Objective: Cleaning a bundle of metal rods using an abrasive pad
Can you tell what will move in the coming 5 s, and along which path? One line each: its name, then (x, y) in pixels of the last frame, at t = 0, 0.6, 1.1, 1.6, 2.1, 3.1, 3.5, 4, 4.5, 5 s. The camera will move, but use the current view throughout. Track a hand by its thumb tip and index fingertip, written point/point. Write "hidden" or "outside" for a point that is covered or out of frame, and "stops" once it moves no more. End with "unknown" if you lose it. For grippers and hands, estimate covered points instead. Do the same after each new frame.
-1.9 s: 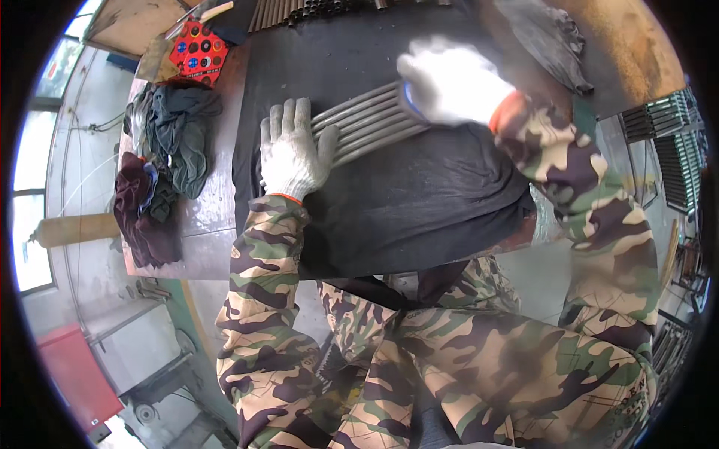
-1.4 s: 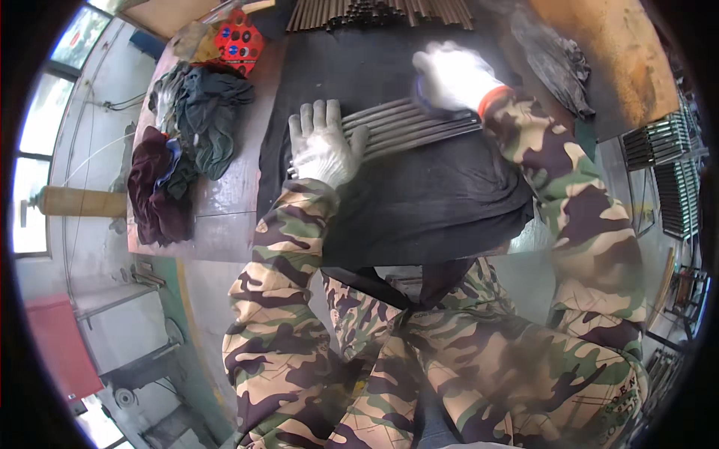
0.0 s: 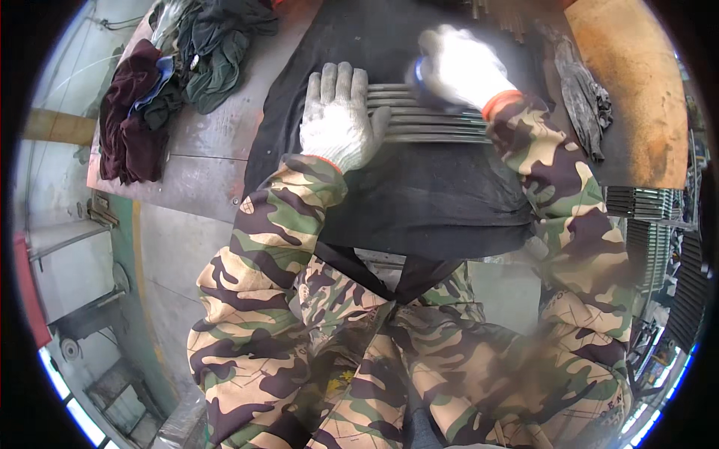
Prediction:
bundle of metal rods: (404, 114) (407, 116) (409, 122) (398, 123) (413, 111) (414, 115) (425, 114) (394, 114) (405, 114) (392, 113)
blue and orange pneumatic sander: (436, 81) (443, 79) (451, 95) (432, 86) (474, 101) (482, 93) (480, 89) (448, 122) (443, 92) (450, 107)
left hand: (382, 108)/(361, 71) (375, 110)/(360, 81) (375, 116)/(361, 79) (369, 116)/(355, 78) (376, 98)/(358, 63) (374, 109)/(356, 71) (377, 107)/(360, 73) (364, 105)/(355, 74) (378, 96)/(366, 64) (362, 100)/(349, 68)
right hand: (427, 65)/(429, 54) (442, 72)/(445, 62) (455, 77)/(461, 72) (442, 77)/(434, 65) (476, 88)/(473, 79) (477, 79)/(474, 70) (464, 72)/(465, 65) (449, 105)/(444, 91) (440, 72)/(438, 62) (456, 86)/(453, 75)

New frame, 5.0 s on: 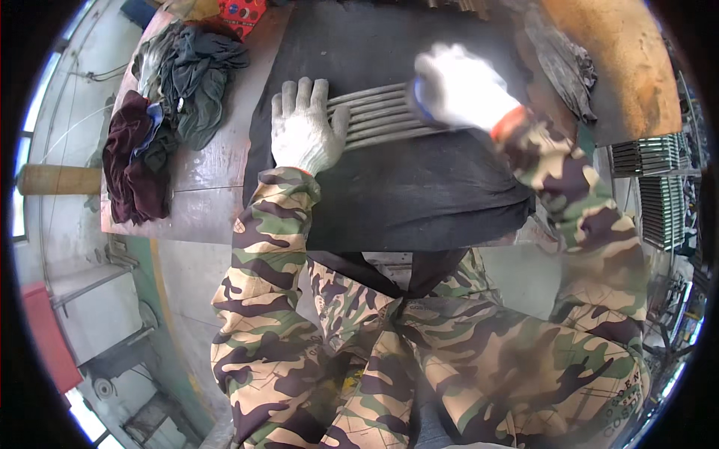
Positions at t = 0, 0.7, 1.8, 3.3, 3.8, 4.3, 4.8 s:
blue and orange pneumatic sander: (433, 99) (454, 100) (460, 102) (410, 88) (404, 94) (417, 75) (424, 103)
left hand: (346, 109)/(329, 80) (336, 115)/(317, 84) (364, 137)/(333, 84) (355, 96)/(337, 71) (352, 97)/(334, 68) (349, 112)/(334, 80) (342, 113)/(327, 81)
right hand: (433, 77)/(430, 66) (454, 85)/(449, 75) (454, 103)/(455, 79) (401, 89)/(402, 64) (402, 91)/(401, 71) (410, 70)/(407, 55) (431, 96)/(437, 78)

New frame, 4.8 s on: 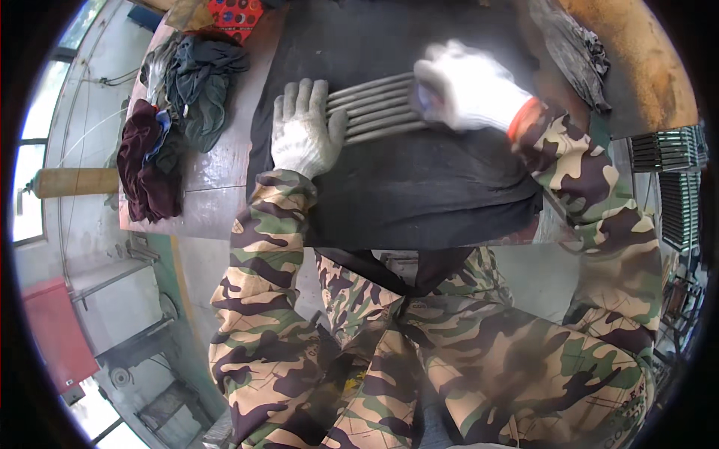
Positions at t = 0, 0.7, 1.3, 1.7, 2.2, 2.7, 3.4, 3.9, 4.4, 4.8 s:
bundle of metal rods: (375, 108) (397, 99) (385, 107) (393, 100) (395, 110) (399, 116) (385, 116) (394, 123) (402, 122) (405, 126)
blue and orange pneumatic sander: (434, 97) (464, 81) (452, 91) (458, 65) (466, 95) (453, 93) (417, 95) (439, 87) (472, 90) (487, 121)
left hand: (350, 108)/(334, 77) (345, 107)/(327, 74) (344, 115)/(327, 82) (336, 106)/(323, 85) (348, 119)/(334, 91) (355, 127)/(336, 91) (364, 106)/(341, 82) (366, 125)/(341, 91) (355, 136)/(333, 101) (352, 136)/(327, 103)
right hand: (440, 89)/(447, 70) (465, 82)/(461, 63) (465, 90)/(451, 70) (459, 71)/(447, 50) (465, 98)/(459, 69) (443, 76)/(437, 61) (413, 77)/(410, 65) (435, 70)/(433, 59) (472, 83)/(465, 70) (486, 104)/(477, 87)

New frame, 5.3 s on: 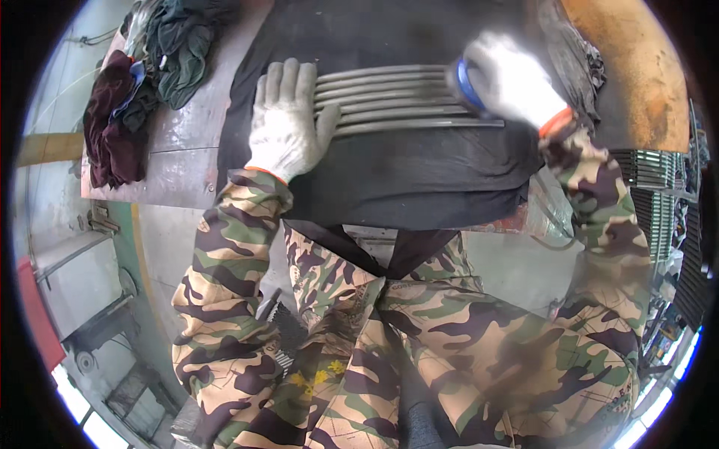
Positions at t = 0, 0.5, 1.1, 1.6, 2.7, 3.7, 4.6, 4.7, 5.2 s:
bundle of metal rods: (382, 99) (369, 96) (379, 84) (367, 85) (372, 93) (381, 85) (379, 84) (376, 82) (363, 89)
blue and orange pneumatic sander: (474, 84) (405, 96) (452, 52) (459, 83) (544, 113) (546, 90) stops
green abrasive pad: (596, 125) (596, 125) (596, 125) (596, 125) (596, 125) (596, 125) (487, 80) (418, 72) hidden
left hand: (330, 106)/(311, 60) (336, 98)/(321, 59) (325, 75)/(306, 45) (312, 76)/(294, 42) (317, 129)/(292, 73) (319, 125)/(306, 59) (320, 103)/(302, 55) (330, 99)/(310, 51) (323, 101)/(301, 55)
right hand: (471, 73)/(466, 59) (413, 82)/(401, 64) (451, 43)/(447, 31) (454, 74)/(453, 59) (540, 99)/(544, 93) (452, 81)/(461, 46) (491, 94)/(486, 56) (417, 89)/(415, 51) (434, 84)/(436, 56)

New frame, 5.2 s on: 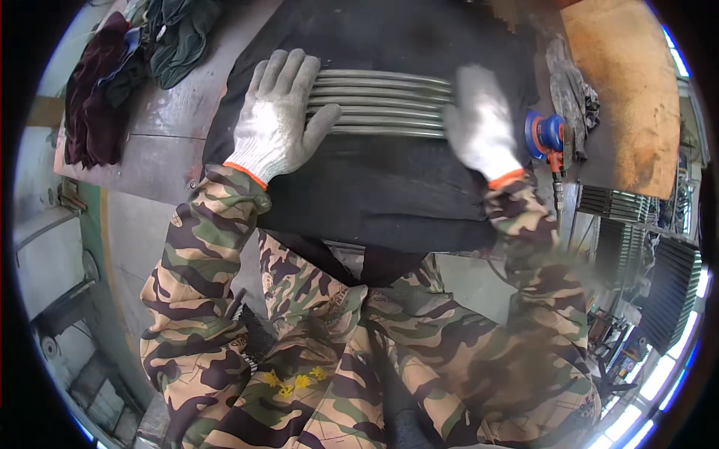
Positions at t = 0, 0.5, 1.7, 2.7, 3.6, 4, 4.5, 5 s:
bundle of metal rods: (371, 102) (382, 103) (377, 96) (389, 106) (393, 108) (391, 109) (389, 111) (390, 117)
green abrasive pad: hidden hidden hidden hidden (515, 121) (506, 125) (525, 196) (533, 191)
grey rag: (572, 92) (572, 92) (572, 92) (572, 92) (572, 92) (572, 92) (572, 92) (558, 78)
left hand: (326, 106)/(314, 54) (309, 98)/(308, 54) (311, 86)/(305, 45) (309, 118)/(314, 64) (316, 127)/(308, 65) (319, 137)/(305, 72) (311, 138)/(301, 73) (315, 143)/(302, 77)
right hand: (440, 109)/(448, 82) (412, 106)/(416, 83) (400, 113)/(408, 78) (381, 106)/(388, 78) (516, 125)/(517, 98) (507, 137)/(517, 109) (518, 184)/(530, 167) (562, 104)/(560, 98)

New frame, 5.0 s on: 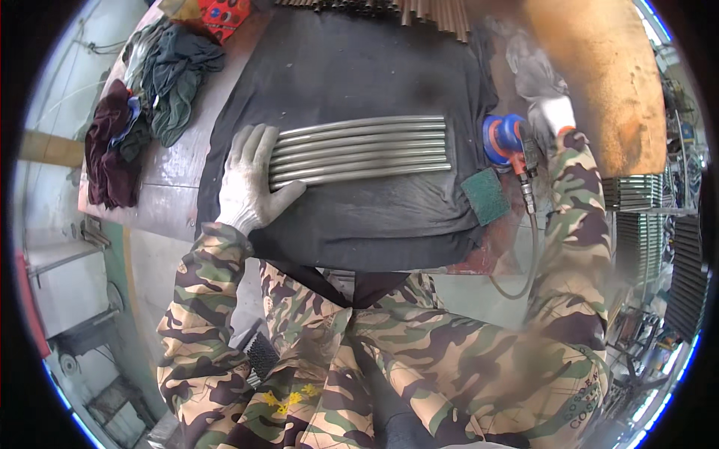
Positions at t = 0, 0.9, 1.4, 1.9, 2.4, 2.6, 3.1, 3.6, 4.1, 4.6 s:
bundle of metal rods: (354, 149) (358, 150) (344, 147) (352, 146) (352, 142) (347, 143) (339, 144) (347, 139) (348, 137) (356, 136)
grey rag: (534, 70) (398, 120) (484, 98) (386, 111) (470, 82) (466, 100) (434, 105) (395, 117) (465, 97) (515, 74)
left hand: (291, 183)/(270, 128) (285, 156)/(268, 113) (287, 153)/(273, 113) (273, 152)/(255, 111) (284, 147)/(270, 108) (290, 151)/(267, 113) (294, 149)/(273, 109) (280, 136)/(266, 100) (281, 146)/(272, 103) (294, 157)/(271, 109)
right hand: (542, 96)/(540, 91) (287, 163)/(281, 140) (437, 124)/(427, 102) (286, 158)/(275, 134) (467, 117)/(453, 96) (452, 98)/(441, 74) (372, 138)/(352, 113) (317, 150)/(313, 122) (428, 126)/(411, 109) (532, 45)/(546, 30)

